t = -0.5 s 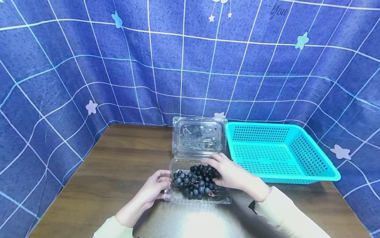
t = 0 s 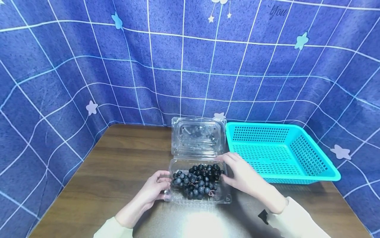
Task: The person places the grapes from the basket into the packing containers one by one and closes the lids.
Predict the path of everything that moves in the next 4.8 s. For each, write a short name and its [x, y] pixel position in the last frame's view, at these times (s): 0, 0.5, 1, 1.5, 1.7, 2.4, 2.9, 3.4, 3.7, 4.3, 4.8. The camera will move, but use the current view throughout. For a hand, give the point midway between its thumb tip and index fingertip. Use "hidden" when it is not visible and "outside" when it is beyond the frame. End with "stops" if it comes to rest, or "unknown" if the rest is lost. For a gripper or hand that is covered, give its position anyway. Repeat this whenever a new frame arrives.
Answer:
left hand: [165, 180] [166, 180] [166, 180] [166, 179] [166, 179] [167, 160] [168, 145] [168, 132] [169, 126] [171, 119] [172, 120]
right hand: [214, 168] [222, 179] [229, 188] [227, 190] [224, 192] stops

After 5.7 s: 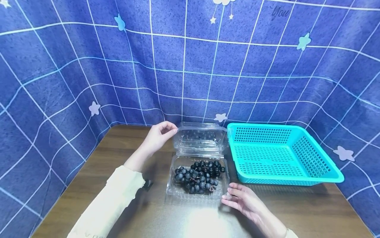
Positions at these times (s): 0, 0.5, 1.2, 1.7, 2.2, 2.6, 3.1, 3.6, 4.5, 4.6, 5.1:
left hand: [173, 130] [171, 140] [169, 157] [169, 171] [169, 181] [168, 187] [168, 191] [167, 186] stops
right hand: [224, 188] [223, 187] [225, 185] [226, 184] [228, 181] [228, 182] [224, 185] unknown

